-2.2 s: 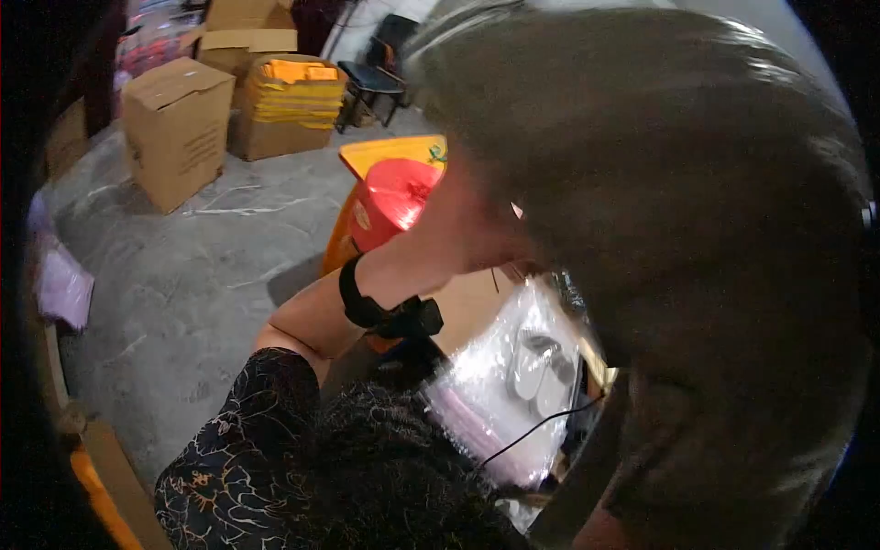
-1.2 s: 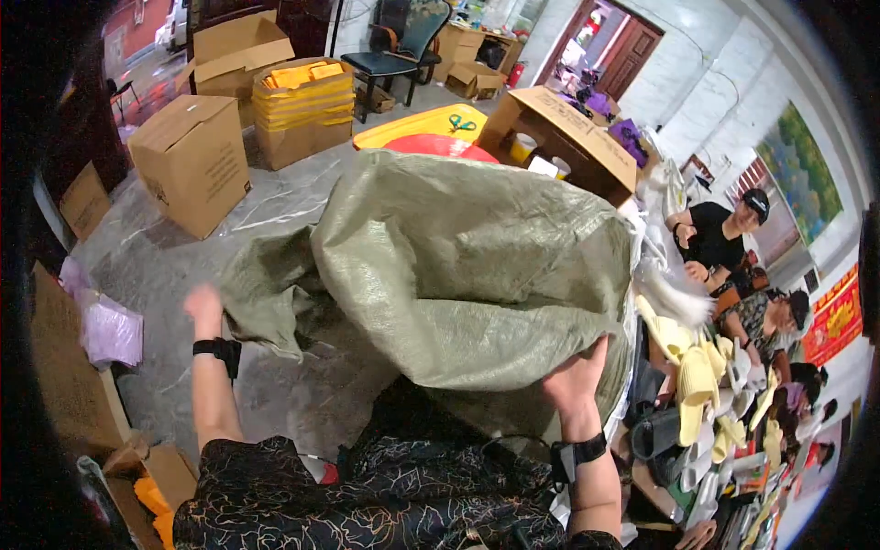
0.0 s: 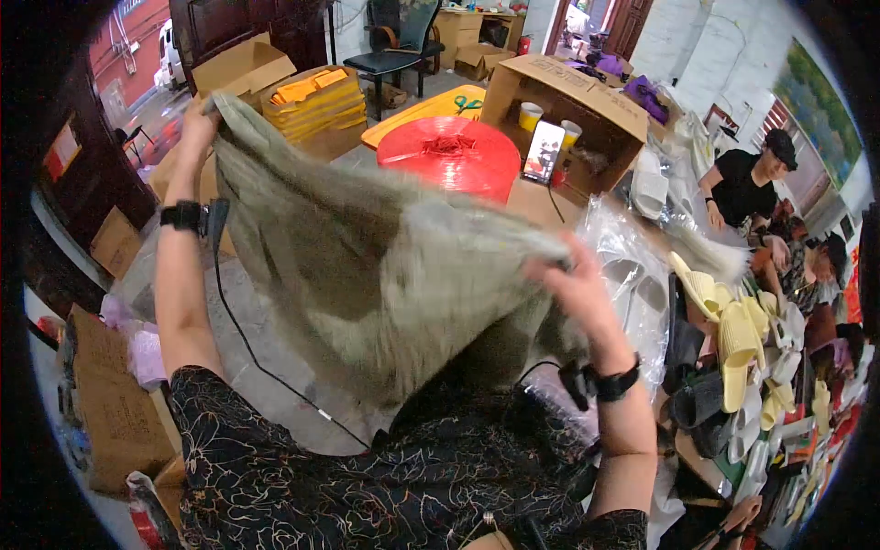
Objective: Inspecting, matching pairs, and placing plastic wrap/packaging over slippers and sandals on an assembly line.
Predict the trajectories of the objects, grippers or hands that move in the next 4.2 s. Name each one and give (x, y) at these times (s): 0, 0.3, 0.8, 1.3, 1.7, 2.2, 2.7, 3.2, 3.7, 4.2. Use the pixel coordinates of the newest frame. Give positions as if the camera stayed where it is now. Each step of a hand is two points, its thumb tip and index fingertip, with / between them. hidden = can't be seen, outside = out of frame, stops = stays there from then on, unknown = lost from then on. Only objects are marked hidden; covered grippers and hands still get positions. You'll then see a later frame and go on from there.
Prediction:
green woven sack: (378, 261) (381, 225) (357, 316) (398, 291) (406, 295) (403, 301) (394, 286) (415, 233) (423, 257) (403, 293)
red twine roll: (448, 159) (448, 159) (448, 159) (448, 159) (448, 159) (448, 159) (437, 140) (451, 132) (456, 163) (459, 177)
left hand: (218, 104)/(223, 97) (189, 102)/(196, 99) (231, 123)/(228, 121) (378, 224)/(369, 190) (384, 254)/(386, 231) (383, 239)/(378, 239) (388, 212)/(384, 208) (436, 144)/(442, 133) (403, 143)/(410, 140) (402, 302)/(401, 283)
right hand: (531, 271)/(535, 249) (563, 314)/(602, 260) (422, 315)/(421, 316) (506, 254)/(507, 263) (504, 233)/(505, 226) (434, 209)/(444, 158) (427, 182)/(432, 135) (464, 140)/(472, 112) (448, 216)/(438, 168) (480, 255)/(469, 200)

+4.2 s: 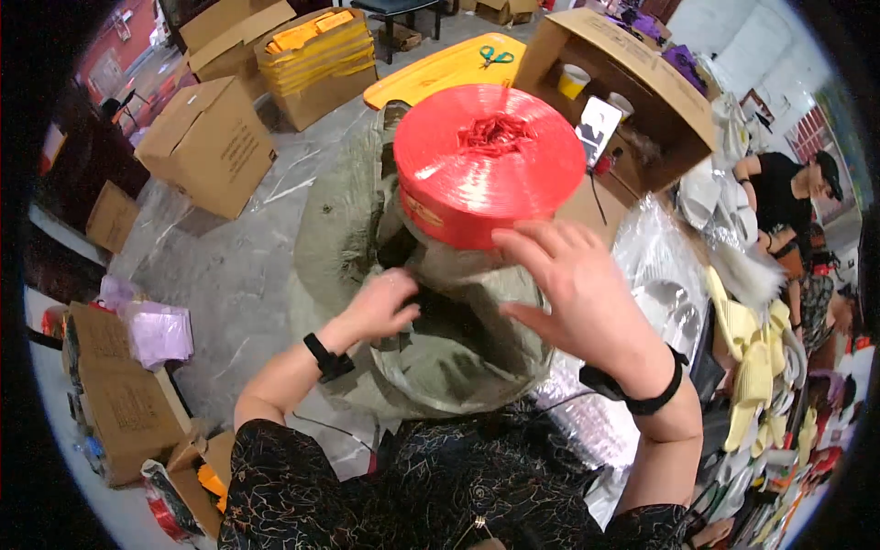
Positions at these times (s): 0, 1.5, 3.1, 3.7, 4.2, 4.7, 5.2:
green woven sack: (413, 316) (409, 290) (417, 329) (430, 331) (408, 304) stops
bagged pair of white slippers: (667, 309) (662, 304) (360, 259) hidden hidden hidden hidden
pair of black slippers: (690, 378) (690, 378) (690, 378) (690, 378) (690, 378) (691, 364) (742, 354)
left hand: (410, 306)/(409, 282) (646, 288)/(652, 278) (394, 266)/(387, 272) (385, 306)/(363, 294) (611, 369)/(632, 338) stops
right hand: (516, 306)/(510, 234) (668, 343)/(679, 341) (502, 443)/(495, 433) (493, 439)/(488, 419) (719, 413)/(736, 411) (700, 370)/(719, 342) (759, 365)/(755, 362)

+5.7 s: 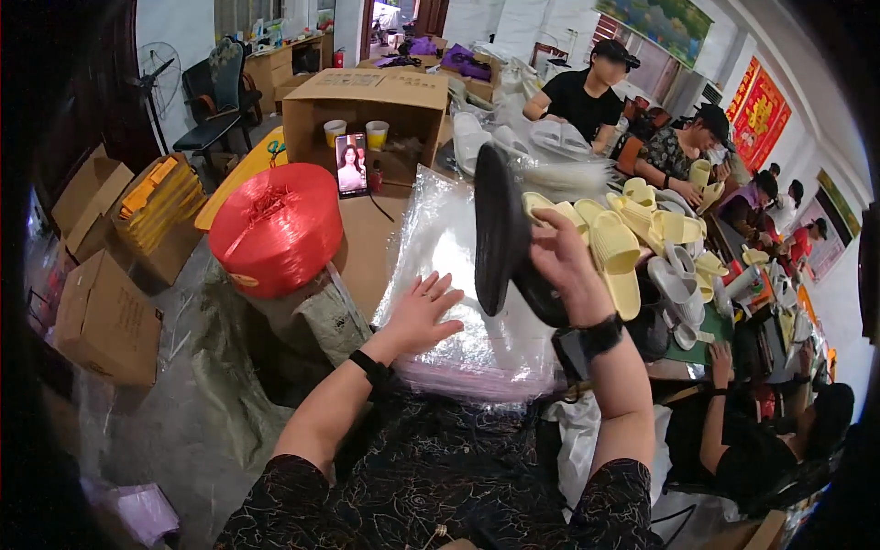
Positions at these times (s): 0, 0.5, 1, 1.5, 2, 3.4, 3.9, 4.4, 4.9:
pair of black slippers: (516, 241) (457, 259) (444, 251) (476, 292) (614, 325) (586, 352) (581, 352) (518, 375) (481, 344)
left hand: (459, 326)/(458, 292) (454, 326)/(449, 295) (456, 329)/(454, 304) (449, 325)/(448, 294) (453, 346)/(458, 296) (451, 329)/(463, 314) (461, 313)/(460, 308) (480, 299)/(483, 292) (491, 319)/(497, 309)
right hand: (531, 214)/(530, 217) (464, 272)/(490, 255) (440, 239)/(462, 230) (480, 281)/(496, 286) (613, 327)/(608, 318) (597, 367)/(601, 352) (591, 369)/(597, 356) (533, 381)/(549, 381) (493, 335)/(509, 339)

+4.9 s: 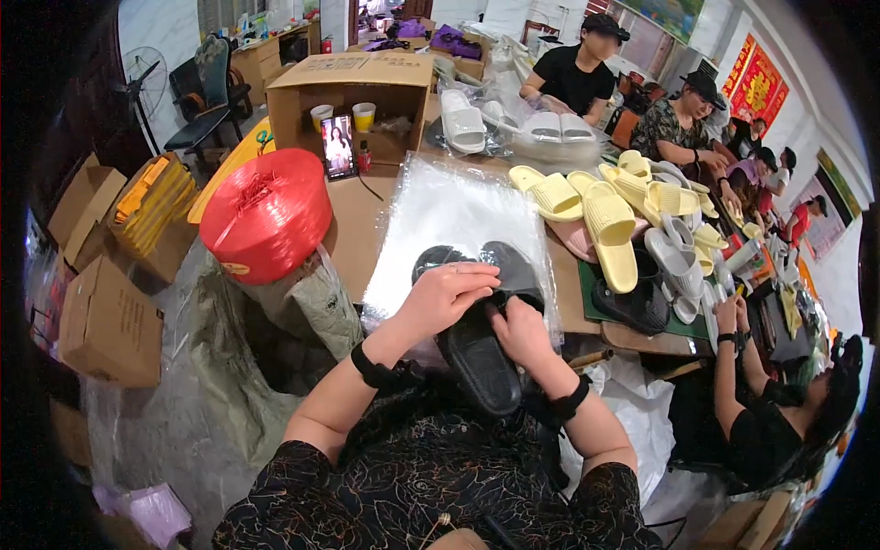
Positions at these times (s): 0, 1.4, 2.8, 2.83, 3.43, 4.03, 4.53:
pair of black slippers: (477, 319) (477, 255) (477, 255) (477, 255) (477, 255) (477, 253) (491, 242)
clear plastic bag: (461, 250) (473, 266) (476, 255) (469, 256) (469, 251) (471, 246) (490, 234)
left hand: (487, 292)/(493, 283) (383, 318)/(390, 286) (402, 283)/(400, 293) (401, 283)/(398, 291) (452, 324)/(457, 289) (442, 295)/(401, 261) (457, 290)/(451, 262)
right hand: (491, 310)/(508, 314) (502, 356)/(506, 342) (543, 301)/(548, 308) (540, 302)/(546, 308) (531, 306)/(544, 294) (488, 301)/(524, 277) (509, 300)/(547, 278)

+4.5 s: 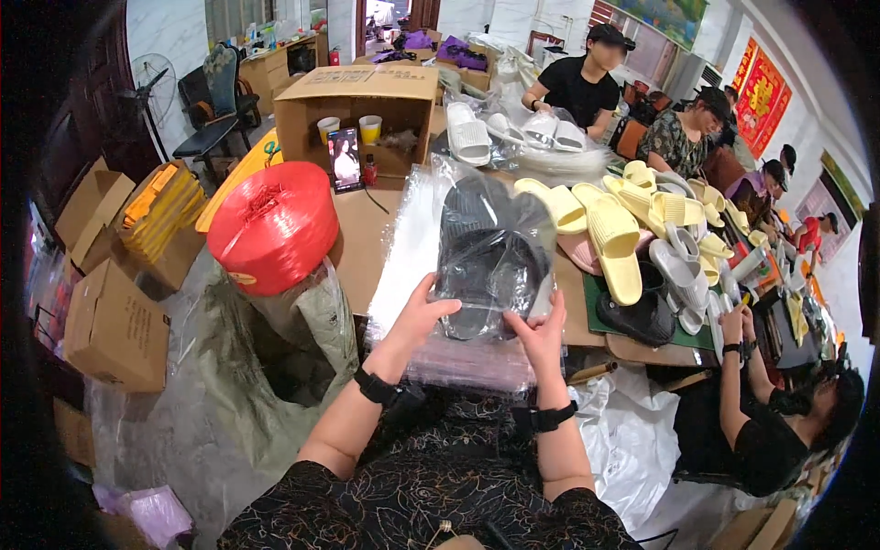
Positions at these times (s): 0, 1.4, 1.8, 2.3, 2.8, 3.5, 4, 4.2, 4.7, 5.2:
pair of black slippers: (494, 256) (313, 354) hidden hidden hidden hidden hidden hidden hidden hidden
clear plastic bag: (492, 247) (318, 353) hidden hidden hidden hidden hidden hidden hidden hidden
pair of yellow slippers: (610, 236) (610, 236) (610, 236) (614, 231) (601, 218) (471, 294) (488, 289) (493, 285) (490, 299) (491, 294)
left hand: (460, 302)/(455, 275) (286, 357)/(289, 356) (284, 324)/(278, 316) (450, 315)/(458, 286) (450, 328)/(455, 299) (456, 329)/(456, 298) (450, 327)/(452, 301) (455, 328)/(454, 300) stops
right hand: (512, 313)/(551, 291) (526, 331)/(528, 328) (558, 332)/(560, 329) (610, 266)/(627, 259) (613, 222)/(619, 221) (498, 289)/(503, 283) (505, 284)/(506, 276) (505, 277)/(508, 271) (495, 297)/(508, 286) (497, 287)/(511, 285)

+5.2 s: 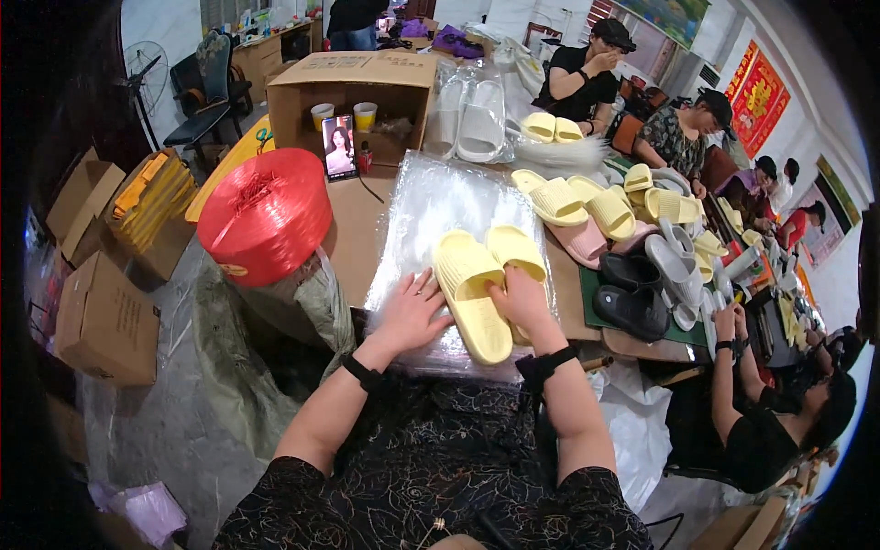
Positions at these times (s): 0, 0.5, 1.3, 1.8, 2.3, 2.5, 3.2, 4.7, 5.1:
pair of yellow slippers: (490, 286) (552, 273) (580, 327) (512, 372) (498, 312) (481, 256) stops
clear plastic bag: (461, 247) (461, 247) (469, 265) (469, 254) (470, 256) (471, 256) stops
left hand: (450, 317)/(449, 284) (457, 331)/(457, 285) (441, 307)/(450, 289) (469, 282)/(475, 275) (508, 319)/(522, 302) (501, 320)/(519, 304) (407, 319)/(409, 278) (403, 292)/(398, 309) (403, 282)/(394, 286)
right hand: (494, 278)/(508, 276) (564, 274)/(564, 277) (585, 334)/(580, 324) (533, 379)/(534, 371) (508, 316)/(513, 312) (498, 258)/(486, 256) (469, 342)/(473, 321) (555, 306)/(556, 303) (543, 310)/(549, 310)

